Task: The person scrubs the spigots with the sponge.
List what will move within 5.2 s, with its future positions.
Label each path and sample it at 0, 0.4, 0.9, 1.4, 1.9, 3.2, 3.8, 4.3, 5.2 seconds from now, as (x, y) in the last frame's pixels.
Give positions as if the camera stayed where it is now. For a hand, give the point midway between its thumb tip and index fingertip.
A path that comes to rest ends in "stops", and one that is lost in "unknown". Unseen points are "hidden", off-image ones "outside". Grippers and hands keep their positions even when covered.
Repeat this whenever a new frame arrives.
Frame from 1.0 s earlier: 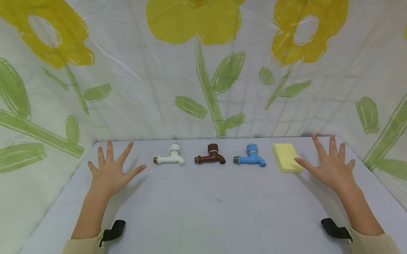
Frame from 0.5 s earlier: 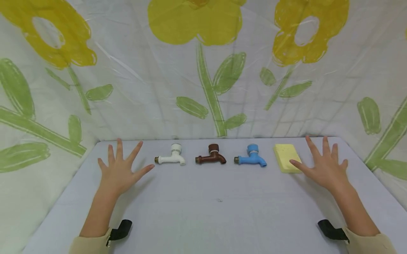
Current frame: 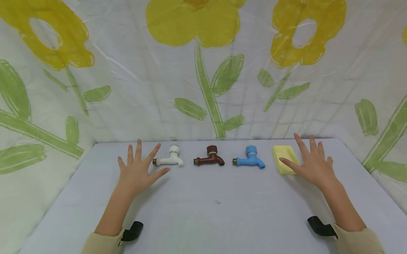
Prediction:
left hand: (160, 156) (173, 155) (195, 151) (221, 152) (234, 155) (237, 161) (239, 159) stops
right hand: (286, 146) (279, 142) (277, 139) (278, 141) (280, 143) (280, 153) (282, 153) (280, 153) (275, 149)

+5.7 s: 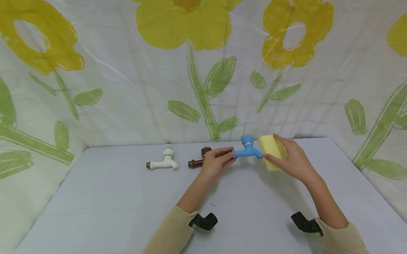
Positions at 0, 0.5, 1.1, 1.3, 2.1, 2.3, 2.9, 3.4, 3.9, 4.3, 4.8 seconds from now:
blue spigot: (249, 150) (248, 147) (247, 144) (245, 143) (243, 142) (241, 139) (238, 143) (238, 144) (232, 148) (235, 152) (231, 155)
yellow sponge: (271, 152) (272, 148) (268, 149) (262, 151) (258, 150) (253, 152) (251, 153) (251, 153) (246, 156) (246, 160) (242, 164)
right hand: (268, 145) (268, 142) (263, 144) (258, 146) (253, 148) (249, 150) (246, 152) (245, 152) (243, 152) (244, 151) (239, 156)

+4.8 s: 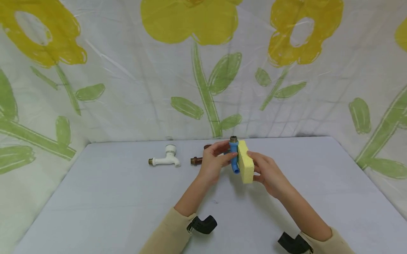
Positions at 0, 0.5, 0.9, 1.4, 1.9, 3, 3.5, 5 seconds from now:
yellow sponge: (245, 162) (245, 161) (247, 158) (251, 155) (257, 149) (263, 146) (263, 146) (252, 151)
left hand: (231, 148) (229, 146) (230, 148) (233, 151) (235, 151) (227, 143) (226, 143) (224, 141)
right hand: (243, 154) (242, 155) (246, 151) (250, 149) (257, 144) (263, 137) (262, 138) (247, 153)

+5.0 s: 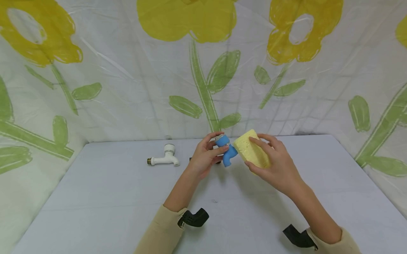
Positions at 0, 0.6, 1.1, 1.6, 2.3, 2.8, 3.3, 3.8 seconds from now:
blue spigot: (229, 151) (226, 151) (227, 151) (229, 148) (225, 142) (225, 142) (224, 148) (228, 147)
yellow sponge: (251, 150) (246, 152) (247, 153) (248, 154) (244, 159) (246, 157) (244, 153) (246, 148)
right hand: (246, 152) (242, 154) (242, 154) (243, 155) (239, 160) (240, 160) (239, 156) (242, 147)

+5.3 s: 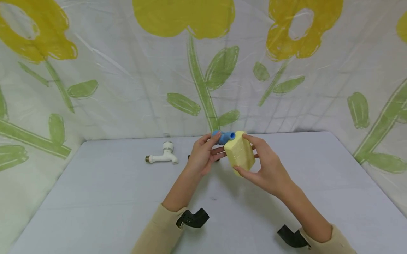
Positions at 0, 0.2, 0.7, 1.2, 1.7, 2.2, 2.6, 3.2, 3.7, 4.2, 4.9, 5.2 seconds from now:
blue spigot: (224, 138) (223, 138) (221, 136) (219, 137) (231, 146) (237, 155) (242, 152) (242, 157) stops
yellow sponge: (240, 153) (240, 152) (242, 160) (248, 156) (247, 153) (251, 146) (256, 141) (260, 138) (260, 139) (267, 135) (271, 135) (272, 135)
left hand: (219, 134) (218, 134) (211, 130) (210, 128) (226, 134) (233, 141) (239, 143) (236, 148) (234, 149) stops
right hand: (237, 154) (237, 154) (237, 158) (244, 153) (246, 146) (252, 138) (258, 133) (263, 131) (262, 133) (269, 131) (272, 131) (274, 131)

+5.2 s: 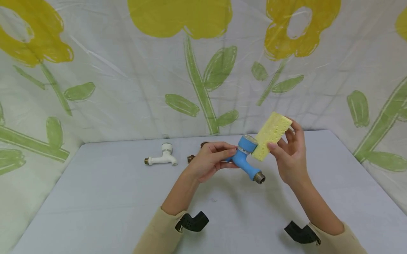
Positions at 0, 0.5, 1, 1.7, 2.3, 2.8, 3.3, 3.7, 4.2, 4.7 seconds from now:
blue spigot: (242, 157) (242, 153) (229, 146) (225, 147) (234, 157) (236, 162) (235, 161) (228, 146) (230, 149) (230, 144)
yellow sponge: (271, 135) (266, 135) (257, 145) (255, 149) (260, 158) (266, 161) (266, 162) (254, 153) (256, 147) (259, 147)
left hand: (234, 152) (235, 149) (224, 139) (225, 143) (228, 156) (226, 160) (225, 159) (220, 143) (225, 144) (222, 137)
right hand: (273, 131) (264, 132) (252, 146) (249, 154) (255, 153) (260, 154) (259, 153) (256, 148) (251, 146) (260, 142)

